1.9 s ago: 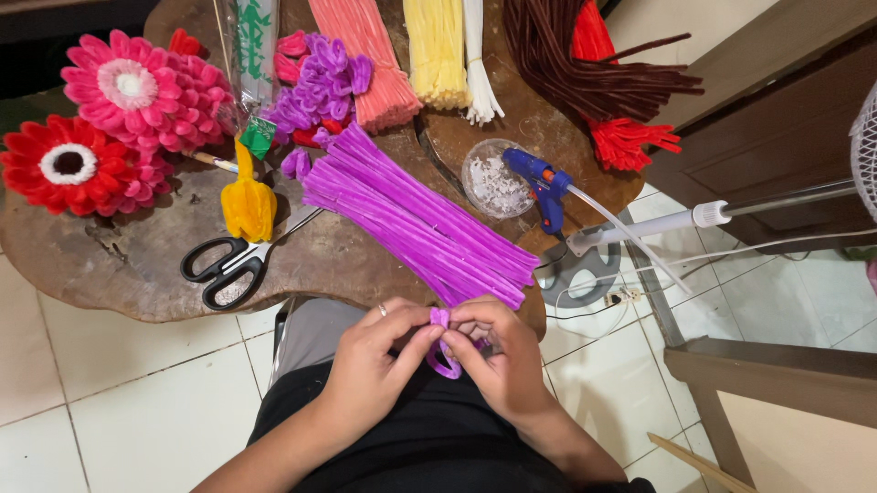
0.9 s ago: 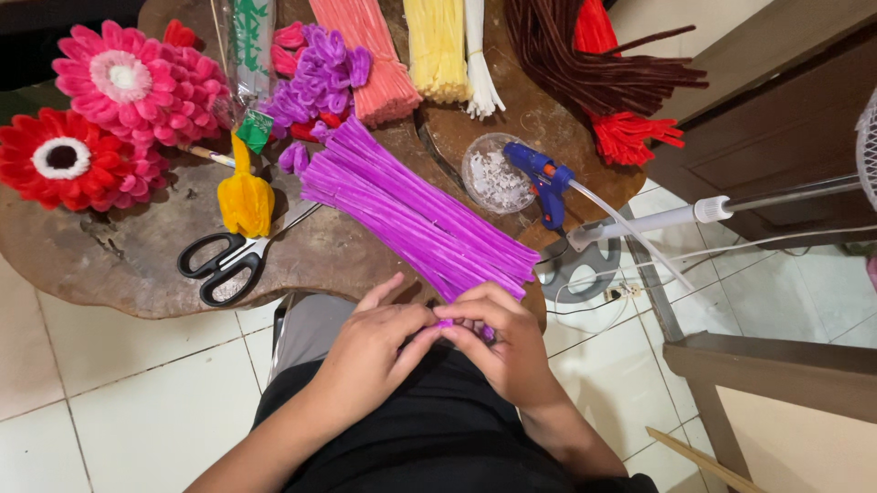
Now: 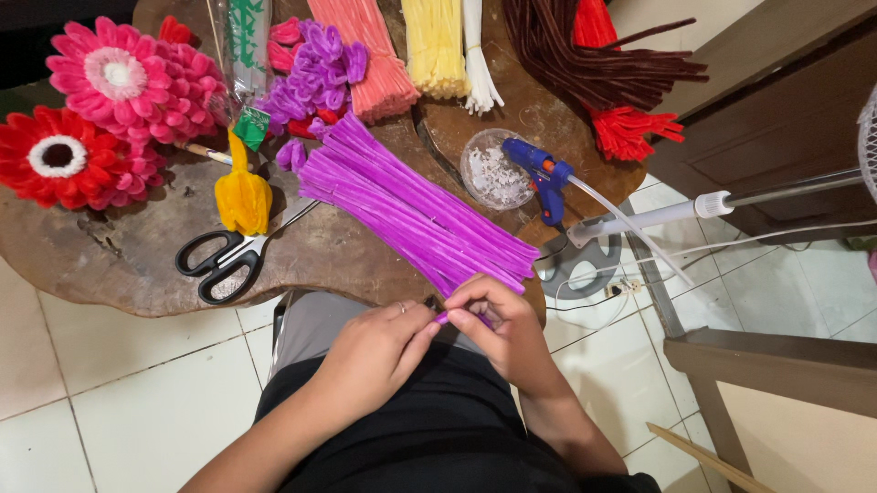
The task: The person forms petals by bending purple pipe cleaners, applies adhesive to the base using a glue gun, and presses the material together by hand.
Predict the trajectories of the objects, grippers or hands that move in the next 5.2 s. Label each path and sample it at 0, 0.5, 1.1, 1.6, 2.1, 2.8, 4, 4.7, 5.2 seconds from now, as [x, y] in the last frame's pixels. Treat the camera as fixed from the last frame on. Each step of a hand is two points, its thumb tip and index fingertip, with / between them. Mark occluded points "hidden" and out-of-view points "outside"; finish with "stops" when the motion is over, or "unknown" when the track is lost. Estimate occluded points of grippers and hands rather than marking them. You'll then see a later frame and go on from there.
purple pipe cleaner: [443, 319] [445, 315] [448, 317] [448, 322] [449, 323] [456, 304] [468, 329] [468, 340] [467, 341]
blue hot glue gun: [541, 168] [541, 168] [541, 168] [541, 168] [541, 168] [541, 168] [653, 234] [606, 324] [603, 323]
left hand: [436, 330]/[423, 335] [435, 325]/[436, 341] [438, 329]/[442, 344] [439, 333]/[431, 349] [445, 332]/[433, 348] [443, 313]/[443, 331] [459, 320]/[479, 347] [458, 328]/[485, 356] [457, 332]/[487, 353]
right hand: [453, 311]/[450, 306] [454, 314]/[463, 306] [450, 315]/[446, 295] [443, 325]/[440, 307] [454, 320]/[457, 314] [462, 312]/[476, 272] [617, 258]/[640, 263] [607, 346]/[610, 301] [603, 341]/[604, 305]

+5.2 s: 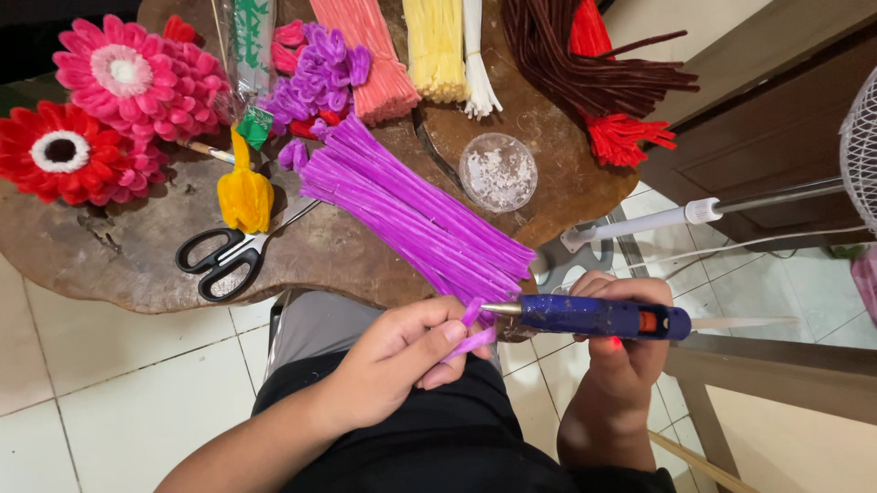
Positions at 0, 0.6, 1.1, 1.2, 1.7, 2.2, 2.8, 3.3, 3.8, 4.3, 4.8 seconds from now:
purple pipe cleaner: [470, 337] [470, 340] [465, 329] [455, 320] [447, 297] [466, 308] [466, 306] [468, 307] [469, 310] [469, 314] [460, 317]
blue hot glue gun: [603, 318] [608, 311] [593, 236] [582, 203] [538, 182] stops
left hand: [461, 327]/[488, 349] [460, 333]/[486, 351] [451, 324]/[481, 342] [440, 319]/[470, 332] [432, 300]/[449, 317] [453, 312]/[460, 332] [452, 312]/[460, 340] [454, 312]/[448, 352] [455, 317]/[476, 338] [456, 321]/[474, 342] [463, 331]/[467, 323]
right hand: [601, 336]/[602, 303] [601, 326]/[610, 295] [590, 257]/[613, 235] [574, 220]/[584, 206] [533, 199]/[549, 188] [468, 313]/[475, 304] [470, 310]/[478, 308] [473, 306]/[479, 309] [473, 310]/[488, 295] [474, 309]/[475, 295] [470, 310]/[476, 301]

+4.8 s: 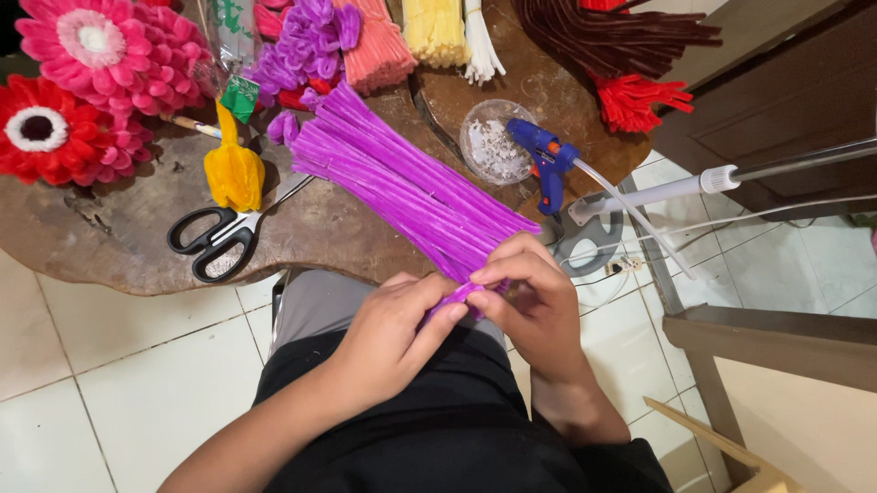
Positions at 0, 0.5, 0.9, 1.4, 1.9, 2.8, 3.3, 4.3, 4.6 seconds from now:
purple pipe cleaner: [459, 296] [462, 303] [459, 309] [460, 299] [466, 303] [442, 320] [418, 273] [404, 264] [405, 266]
left hand: [462, 310]/[467, 302] [454, 315]/[456, 316] [453, 320]/[456, 324] [449, 311]/[459, 308] [458, 319]/[457, 323] [461, 315]/[452, 305] [387, 235]/[392, 229] [360, 228]/[363, 225] [360, 229]/[363, 227]
right hand: [469, 289]/[476, 279] [457, 311]/[470, 296] [459, 312]/[473, 302] [499, 298]/[494, 248] [462, 305]/[488, 271] [451, 308]/[473, 266] [430, 333]/[426, 303] [440, 301]/[450, 299] [445, 303]/[452, 297]

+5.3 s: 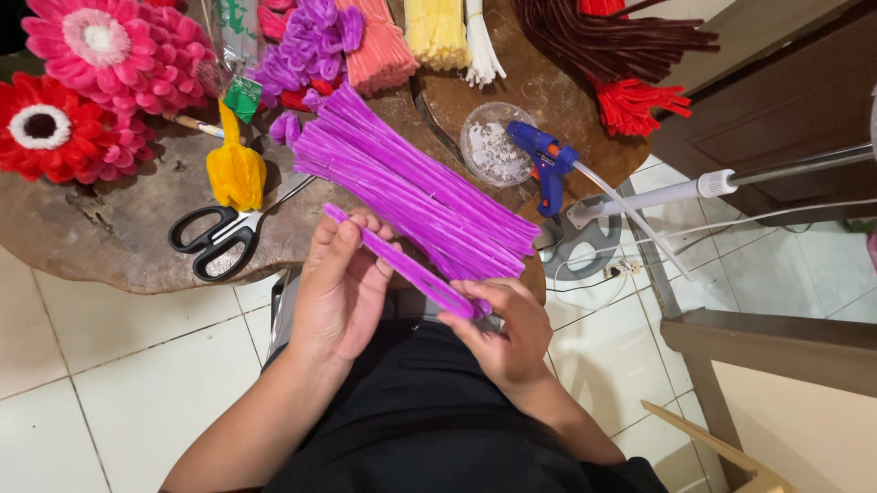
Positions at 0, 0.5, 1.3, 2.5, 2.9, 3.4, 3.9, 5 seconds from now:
purple pipe cleaner: [401, 263] [426, 275] [419, 256] [417, 258] [419, 256] [424, 300] [441, 334] [452, 355]
blue hot glue gun: [545, 153] [545, 153] [545, 153] [545, 153] [545, 153] [545, 153] [563, 143] [578, 288]
left hand: [351, 224]/[356, 221] [383, 243]/[388, 240] [370, 232]/[367, 230] [363, 238]/[368, 233] [364, 234]/[368, 232] [399, 244]/[405, 243] [438, 270]/[453, 272] [462, 311]/[461, 304]
right hand: [439, 310]/[464, 284] [440, 299]/[453, 287] [461, 281]/[470, 268] [469, 287]/[485, 273] [466, 287]/[479, 277] [547, 209]/[583, 198] [560, 168]/[563, 167] [592, 326]/[583, 274]

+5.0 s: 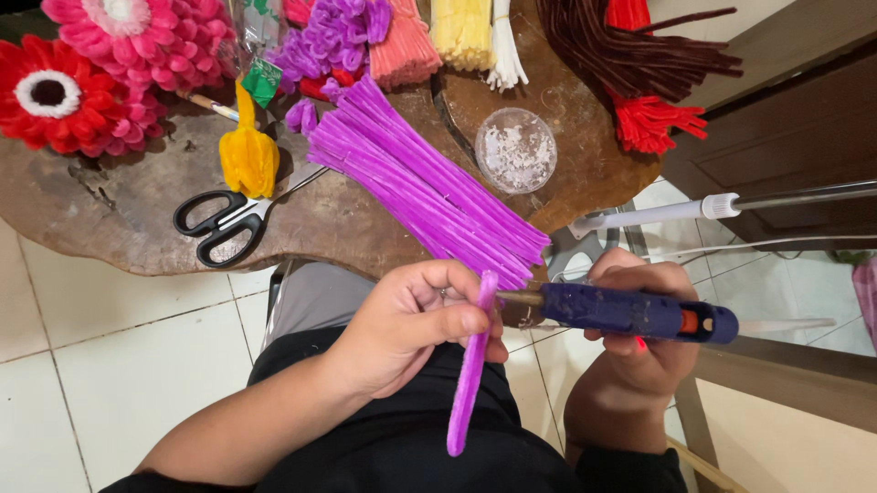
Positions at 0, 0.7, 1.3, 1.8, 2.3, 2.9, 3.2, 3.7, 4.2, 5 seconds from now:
purple pipe cleaner: [471, 364] [470, 368] [468, 363] [467, 362] [463, 362] [463, 361] [461, 361] [449, 349] [427, 336] [448, 327]
blue hot glue gun: [637, 315] [641, 308] [650, 308] [635, 311] [635, 301] [633, 304] [629, 304] [658, 256] [610, 173] [565, 161]
left hand: [485, 320]/[483, 313] [488, 321]/[486, 317] [488, 318]/[484, 314] [488, 318]/[487, 314] [482, 318]/[478, 314] [484, 315]/[479, 314] [481, 318]/[479, 314] [461, 298]/[462, 293] [433, 284]/[432, 280] [430, 264]/[432, 263]
right hand: [618, 346]/[607, 291] [610, 332]/[610, 281] [619, 331]/[619, 281] [603, 338]/[603, 285] [601, 324]/[609, 280] [595, 322]/[612, 280] [598, 329]/[605, 280] [659, 282]/[637, 245] [598, 175]/[571, 181] [529, 269]/[555, 257]

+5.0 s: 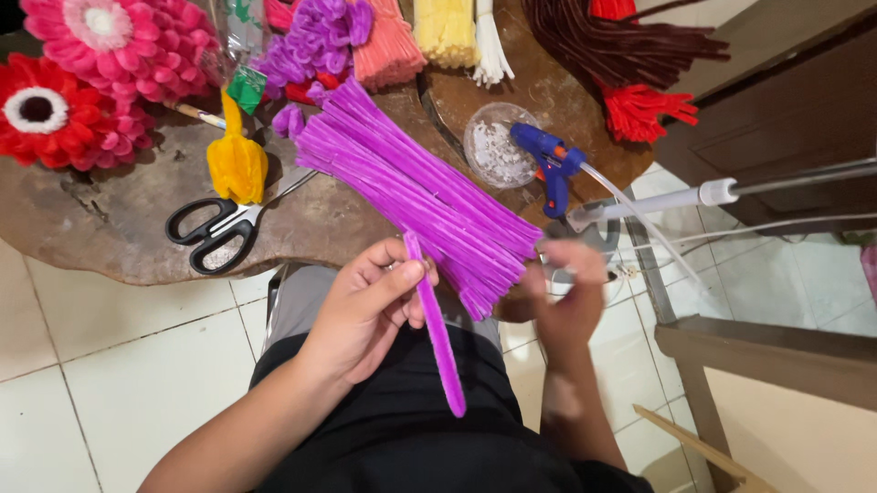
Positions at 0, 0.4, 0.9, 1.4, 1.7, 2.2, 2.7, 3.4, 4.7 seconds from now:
purple pipe cleaner: [437, 326] [436, 332] [450, 334] [457, 316] [458, 314] [452, 298] [455, 301] [458, 303] [471, 296]
left hand: [416, 264]/[419, 263] [422, 265]/[419, 273] [445, 301]/[438, 290] [452, 313]/[454, 300] [451, 311]/[455, 301] [440, 299]/[446, 292] [446, 302]/[449, 296] [449, 304]/[450, 276] [456, 303]/[465, 293]
right hand: [520, 265]/[545, 252] [437, 370]/[429, 357] [443, 354]/[463, 330] [439, 345]/[473, 330] [443, 339]/[470, 310] [454, 311]/[470, 285] [457, 308]/[470, 282] [462, 305]/[477, 279] [468, 295]/[477, 291]

